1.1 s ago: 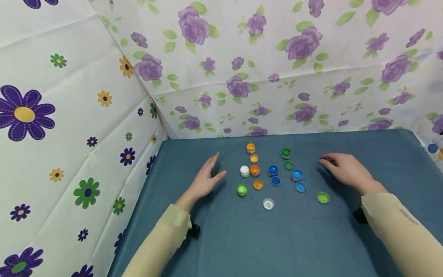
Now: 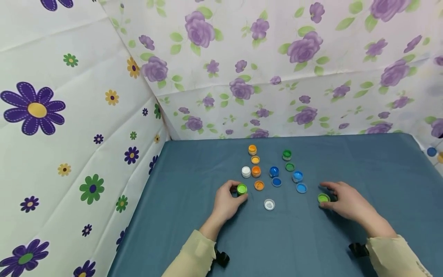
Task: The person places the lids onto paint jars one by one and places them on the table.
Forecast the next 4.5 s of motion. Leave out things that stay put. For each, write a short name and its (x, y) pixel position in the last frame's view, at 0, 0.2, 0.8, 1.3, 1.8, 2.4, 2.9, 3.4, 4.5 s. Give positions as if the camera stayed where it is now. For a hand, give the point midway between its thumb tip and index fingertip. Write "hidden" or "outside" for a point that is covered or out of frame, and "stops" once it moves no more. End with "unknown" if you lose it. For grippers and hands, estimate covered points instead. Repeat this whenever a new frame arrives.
light green paint jar: (242, 190) (246, 190) (260, 190) (266, 187) (265, 185) (262, 184) (263, 185) (265, 187) (267, 190)
light green lid: (323, 199) (323, 199) (324, 188) (293, 180) (280, 181) (278, 180) (276, 183) (274, 184) (273, 187)
left hand: (243, 188) (247, 187) (260, 188) (266, 184) (264, 182) (259, 181) (260, 181) (262, 184) (266, 188)
right hand: (315, 193) (315, 196) (314, 186) (286, 176) (274, 177) (271, 177) (270, 181) (269, 183) (267, 189)

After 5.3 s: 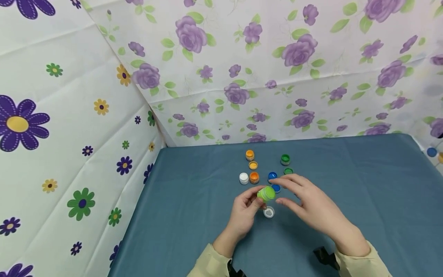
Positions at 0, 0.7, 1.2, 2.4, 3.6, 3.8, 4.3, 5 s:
light green paint jar: (264, 195) (267, 200) (267, 199) (268, 200) (264, 200) (248, 193) (218, 183) (220, 192)
light green lid: (269, 193) (273, 197) (273, 197) (272, 199) (266, 198) (249, 191) (218, 180) (220, 189)
left hand: (262, 192) (267, 198) (267, 197) (267, 199) (264, 197) (249, 190) (219, 180) (220, 190)
right hand: (270, 191) (268, 199) (272, 191) (266, 198) (266, 198) (272, 195) (285, 199) (286, 201)

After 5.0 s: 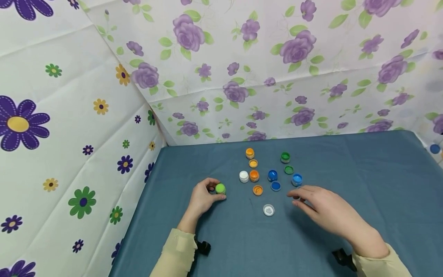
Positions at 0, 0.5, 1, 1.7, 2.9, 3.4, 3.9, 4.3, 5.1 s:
white paint jar: (244, 177) (244, 177) (244, 177) (243, 176) (239, 178) (240, 179) (244, 183) (245, 183) (247, 187)
left hand: (220, 188) (220, 189) (227, 181) (241, 174) (241, 177) (241, 177) (243, 183) (244, 182) (246, 186)
right hand: (285, 199) (286, 199) (288, 199) (288, 200) (282, 205) (275, 212) (264, 209) (259, 212) (262, 213)

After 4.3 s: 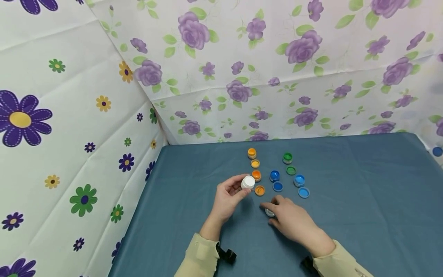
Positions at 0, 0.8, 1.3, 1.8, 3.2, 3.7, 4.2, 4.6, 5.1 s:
white paint jar: (248, 183) (250, 187) (250, 185) (251, 185) (253, 193) (257, 197) (253, 190) (252, 192) (258, 198)
white lid: (270, 212) (270, 212) (270, 208) (270, 191) (260, 192) (261, 197) (259, 188) (258, 190) (262, 196)
left hand: (247, 182) (249, 186) (249, 185) (249, 184) (254, 189) (259, 195) (254, 187) (252, 189) (260, 193)
right hand: (262, 213) (264, 213) (260, 205) (264, 190) (255, 190) (262, 196) (263, 180) (254, 190) (263, 197)

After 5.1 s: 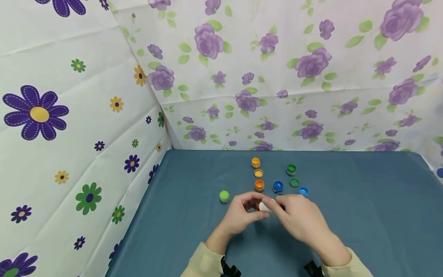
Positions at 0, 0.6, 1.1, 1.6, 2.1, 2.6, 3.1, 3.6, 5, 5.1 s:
white paint jar: (263, 206) (262, 202) (261, 204) (249, 196) (213, 190) (214, 195) stops
white lid: (268, 205) (268, 200) (265, 202) (247, 194) (212, 189) (214, 193) stops
left hand: (265, 201) (264, 203) (263, 203) (250, 194) (215, 189) (216, 194) (216, 193) (215, 183) (259, 183) (259, 183)
right hand: (269, 205) (263, 202) (259, 205) (256, 198) (277, 204) (277, 207) (281, 206) (287, 200) stops

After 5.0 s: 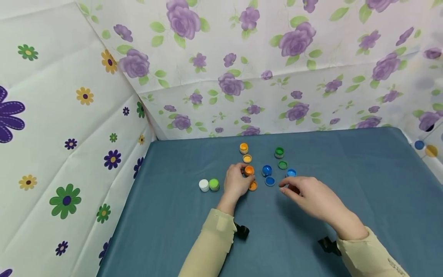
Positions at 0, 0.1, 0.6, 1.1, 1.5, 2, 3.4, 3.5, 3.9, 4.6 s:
orange paint jar: (249, 171) (249, 171) (244, 169) (231, 169) (234, 170) (235, 170) (236, 170) (236, 170) (239, 171) (242, 174)
orange lid: (253, 186) (253, 186) (253, 186) (253, 186) (253, 186) (251, 186) (253, 185) (252, 183) (257, 167) (248, 173)
left hand: (248, 170) (247, 170) (245, 168) (232, 168) (233, 167) (232, 168) (232, 167) (232, 167) (235, 167) (240, 169)
right hand: (275, 188) (274, 188) (273, 189) (254, 187) (247, 184) (244, 185) (242, 185) (244, 182) (250, 163) (243, 171)

